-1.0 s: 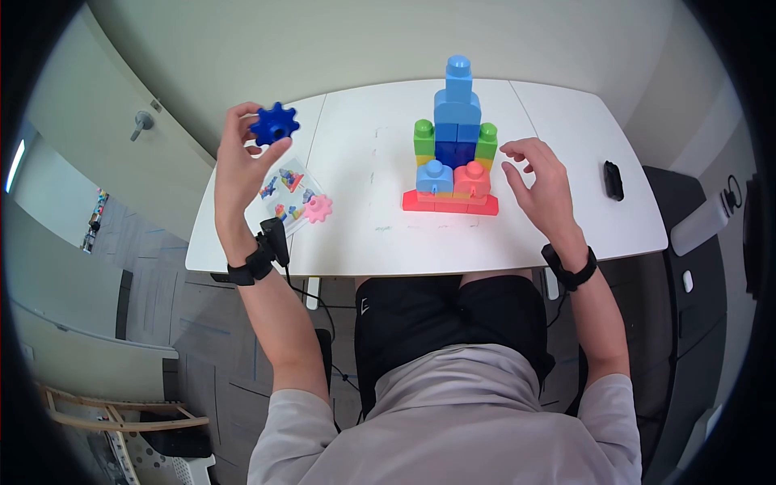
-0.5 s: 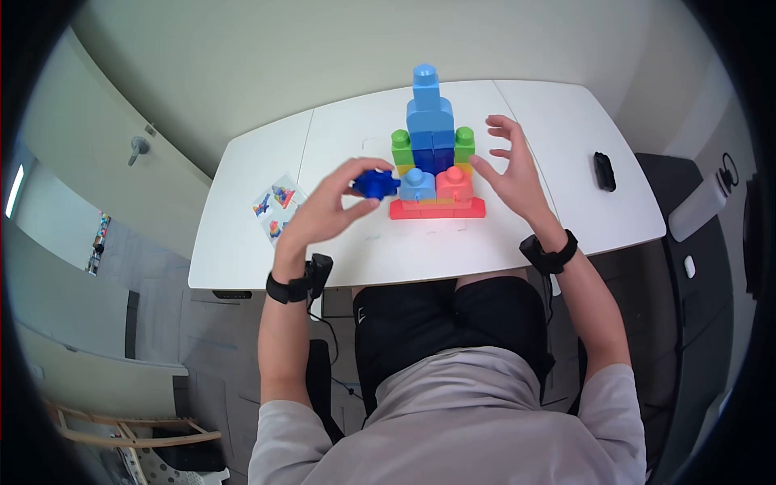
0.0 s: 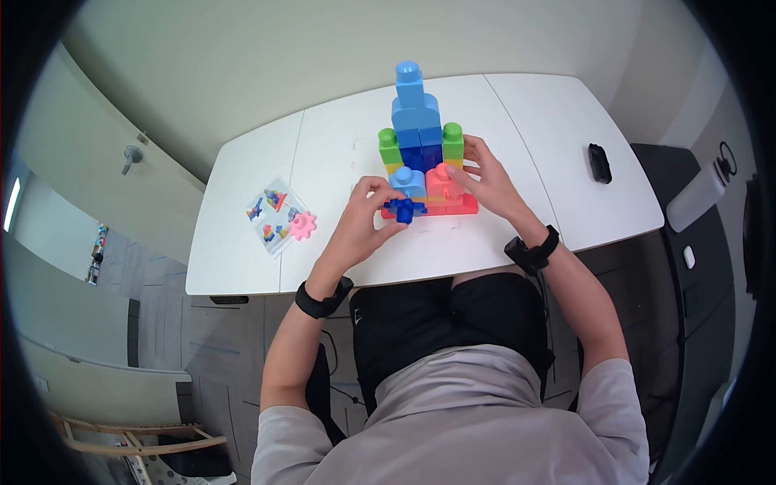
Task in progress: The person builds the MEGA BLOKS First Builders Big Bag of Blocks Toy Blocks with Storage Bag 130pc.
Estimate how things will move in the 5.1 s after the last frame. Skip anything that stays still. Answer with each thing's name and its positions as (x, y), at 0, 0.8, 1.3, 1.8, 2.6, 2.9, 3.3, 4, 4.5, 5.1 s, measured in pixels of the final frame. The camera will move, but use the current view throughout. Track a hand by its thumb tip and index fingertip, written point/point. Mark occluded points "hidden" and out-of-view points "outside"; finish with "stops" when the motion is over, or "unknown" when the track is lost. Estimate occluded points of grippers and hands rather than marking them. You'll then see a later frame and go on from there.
dark blue toy gear: (405, 209) (403, 197) stops
pink toy gear: (302, 224) (302, 224) (302, 224) (302, 224) (302, 224) (304, 226) (313, 205) (451, 184) (448, 198) (447, 190)
left hand: (401, 225)/(402, 198) (403, 208)/(393, 180) (400, 211)/(394, 184) (402, 212)/(394, 185) (362, 202)/(349, 180) (296, 225)/(291, 215) (304, 210)/(299, 200) (404, 174)/(393, 133) (412, 192)/(393, 143) (419, 189)/(395, 149)
right hand: (445, 165)/(457, 135) (447, 165)/(455, 142) (447, 165)/(453, 144) (448, 165)/(450, 145) (451, 161)/(458, 141) (463, 150)/(468, 130) (481, 134)/(487, 113) (453, 193)/(455, 160) (455, 206)/(451, 180) (453, 200)/(451, 173)

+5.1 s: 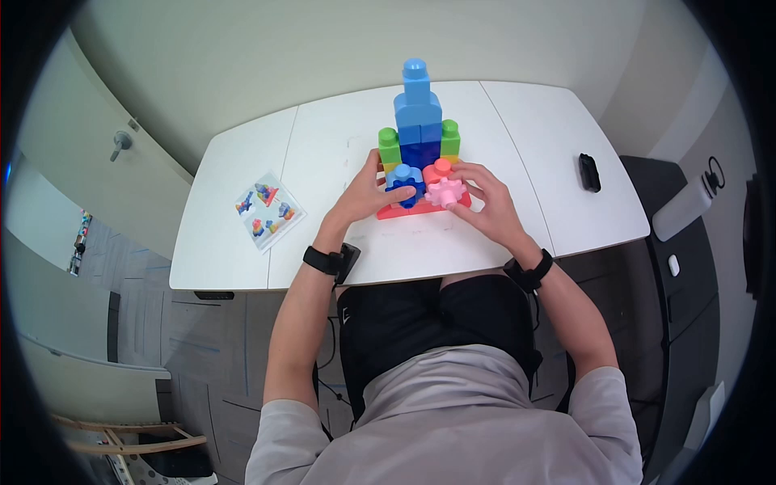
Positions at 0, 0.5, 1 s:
right hand: (451, 201)/(450, 174) (449, 195)/(453, 169) (496, 184)/(495, 164)

